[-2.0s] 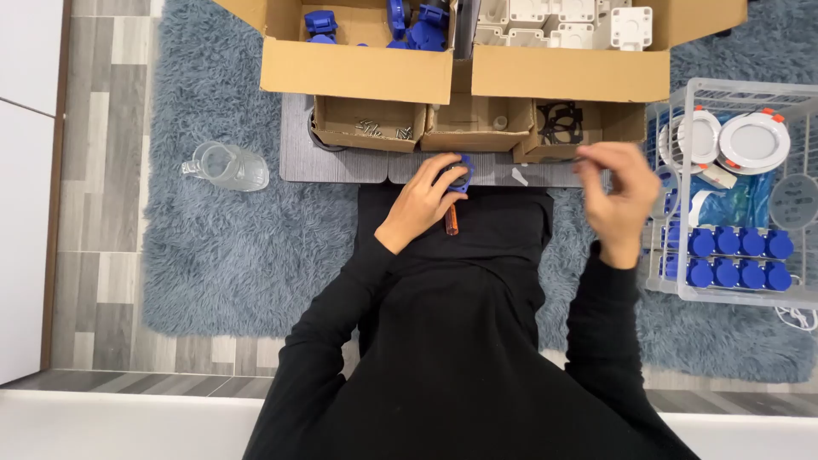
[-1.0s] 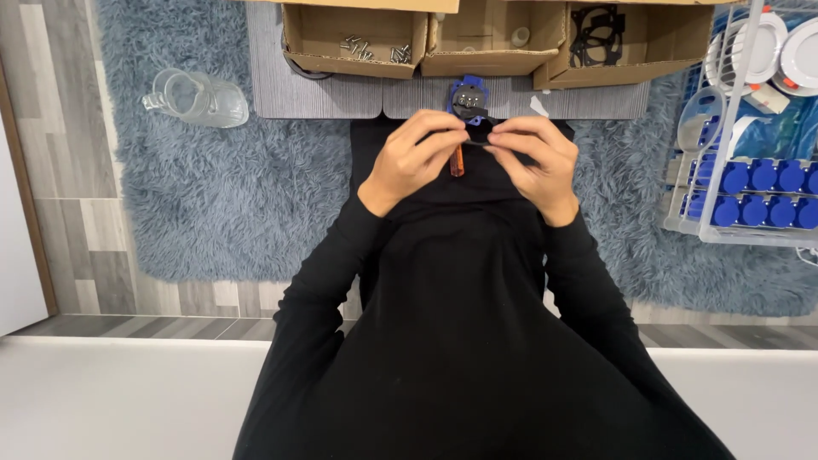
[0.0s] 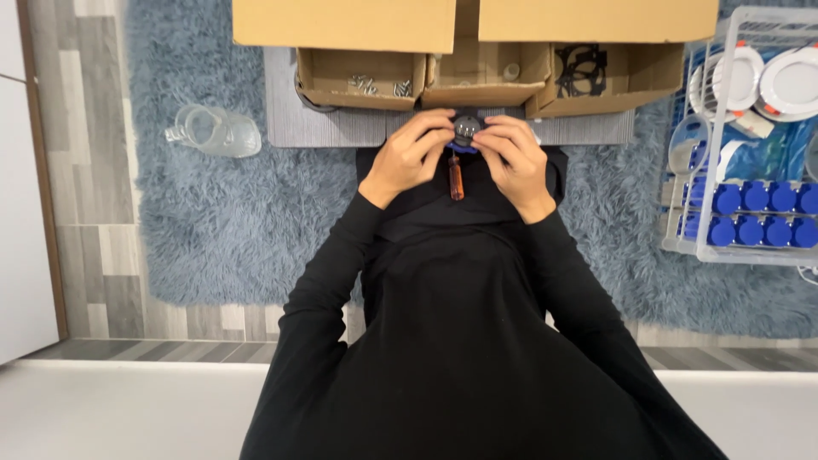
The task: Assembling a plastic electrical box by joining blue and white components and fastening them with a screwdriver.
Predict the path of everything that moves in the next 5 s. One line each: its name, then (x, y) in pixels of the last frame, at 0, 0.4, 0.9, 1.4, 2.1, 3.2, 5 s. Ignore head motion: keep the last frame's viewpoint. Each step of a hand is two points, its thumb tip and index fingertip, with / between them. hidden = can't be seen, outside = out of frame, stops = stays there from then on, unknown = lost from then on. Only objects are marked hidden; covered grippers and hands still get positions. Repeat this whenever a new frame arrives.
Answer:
blue socket with black terminal core: (465, 132) (469, 131) (470, 131) (469, 131) (469, 132) (479, 150) (457, 173)
black rubber gasket: (465, 133) (469, 132) (470, 132) (469, 132) (468, 133) (478, 153) (458, 176)
left hand: (447, 131)/(454, 132) (454, 136)/(456, 135) (453, 140)/(457, 140) (463, 152)/(453, 137) (465, 151)/(452, 125) (468, 168)/(473, 139) (448, 198)/(451, 145)
right hand: (476, 136)/(476, 134) (478, 135)/(478, 133) (479, 142)/(479, 140) (482, 145)/(479, 143) (481, 146)/(479, 145) (494, 139)/(495, 133) outside

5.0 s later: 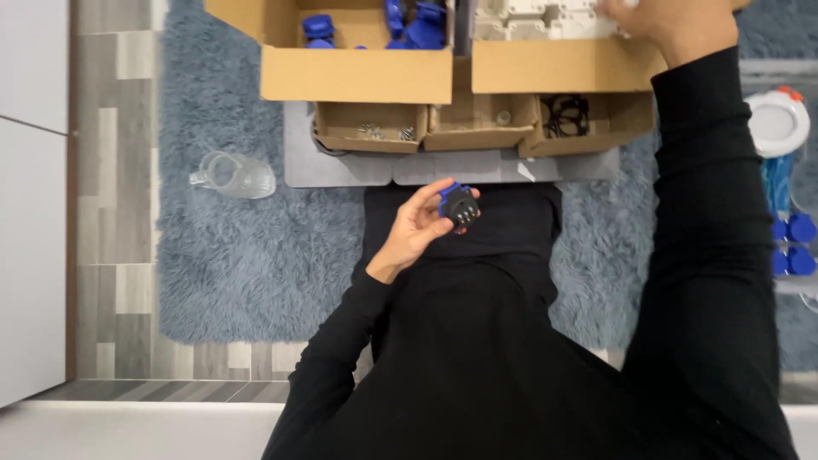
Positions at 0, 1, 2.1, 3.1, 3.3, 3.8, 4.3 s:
blue socket with black terminal core: (459, 206) (434, 197) (456, 224) (436, 231) (437, 228) stops
black rubber gasket: (460, 208) (436, 198) hidden hidden hidden hidden hidden
white plastic box housing: hidden (546, 181) (479, 224) (458, 222) (456, 212) stops
left hand: (452, 229)/(452, 181) (441, 220)/(428, 169) (471, 252)/(466, 210) (451, 244)/(457, 185) (455, 238)/(452, 182) (465, 242)/(452, 184) (461, 236)/(453, 183)
right hand: (604, 13)/outside (531, 217)/(550, 149) (466, 244)/(474, 205) (452, 247)/(454, 212) (472, 220)/(470, 172) (457, 127)/(466, 135) (443, 123)/(460, 141)

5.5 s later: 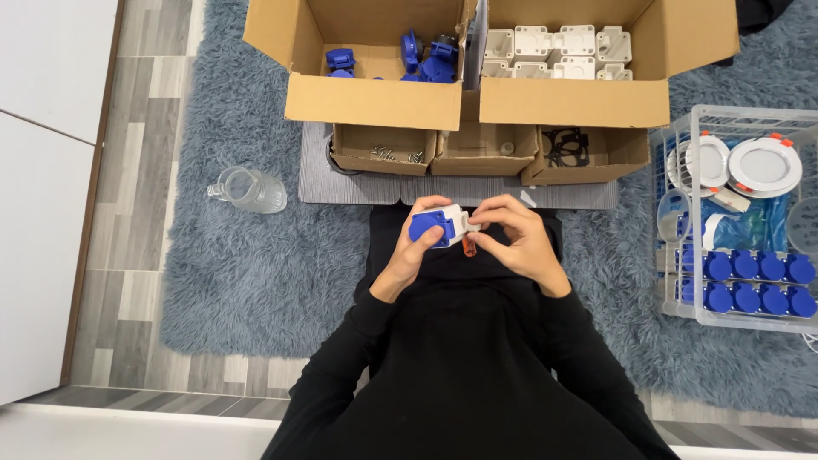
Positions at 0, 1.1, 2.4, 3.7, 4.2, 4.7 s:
blue socket with black terminal core: (429, 229) (438, 232) (458, 239) (457, 214) (461, 205) (473, 196)
white plastic box housing: (452, 224) (454, 225) (457, 222) (451, 203) (457, 210) (469, 209)
left hand: (440, 226)/(446, 201) (454, 233)/(453, 208) (478, 250)/(464, 214) (473, 230)/(459, 193) (480, 225)/(458, 181) (484, 220)/(461, 180)
right hand: (469, 235)/(469, 218) (476, 237)/(472, 230) (494, 215)/(488, 233) unknown

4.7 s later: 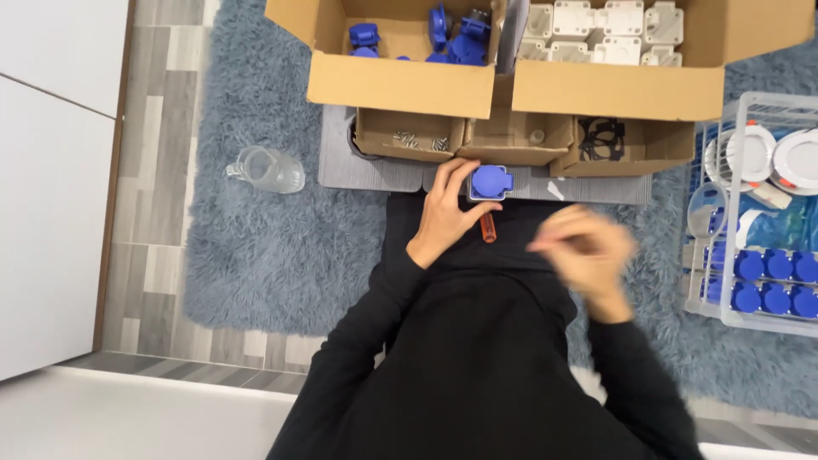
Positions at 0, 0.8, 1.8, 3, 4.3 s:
orange-handled screwdriver: (487, 225) hidden (505, 144) (483, 145) (580, 146)
left hand: (500, 206)/(478, 163) (497, 268)/(500, 244) (486, 376)/(517, 363) (491, 363)/(518, 333) (425, 121)/(432, 114)
right hand: (543, 243)/(556, 240) (493, 237)/(481, 226) (499, 156)/(514, 132) (475, 157)/(491, 124) (597, 147)/(632, 139)

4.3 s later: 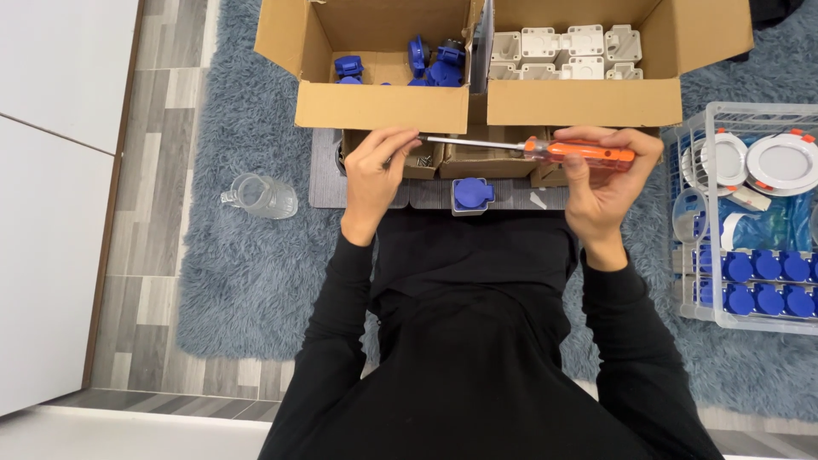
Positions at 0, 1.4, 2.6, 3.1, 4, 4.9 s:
orange-handled screwdriver: (556, 151) (557, 160) (624, 115) (587, 110) (532, 103) (518, 108)
small metal screw: (417, 137) (407, 150) (468, 174) (473, 173) (482, 171) (480, 174)
left hand: (413, 138)/(420, 132) (398, 154)/(397, 144) (481, 206)/(467, 173) (492, 201)/(478, 181) stops
right hand: (574, 152)/(606, 144) (571, 169)/(617, 153) (636, 106)/(726, 60) unknown

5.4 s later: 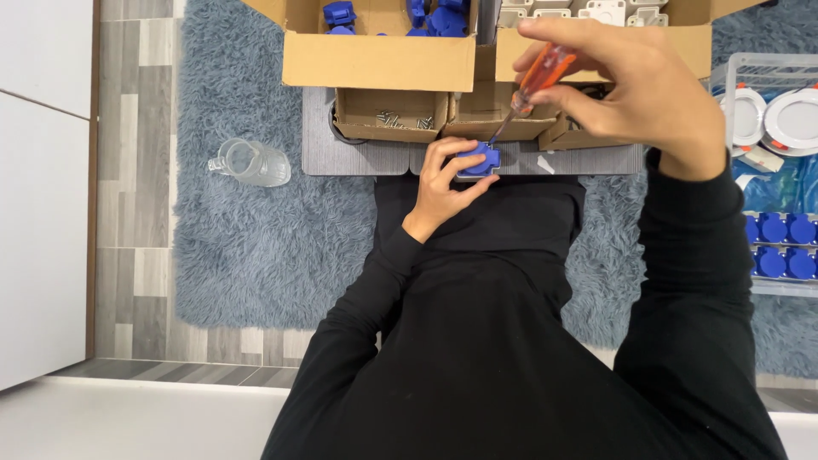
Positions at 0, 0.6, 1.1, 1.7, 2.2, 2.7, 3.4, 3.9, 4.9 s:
orange-handled screwdriver: (538, 77) (540, 84) (542, 80) (535, 83) (525, 87) (529, 79) (532, 88) (518, 84) (562, 77)
right hand: (538, 103)/(523, 26) (540, 109)/(522, 27) (501, 85)/(533, 23) (526, 109)/(518, 36) (474, 96)/(508, 35) (511, 102)/(517, 31) (535, 111)/(510, 39) (501, 98)/(503, 33) (557, 77)/(621, 38)

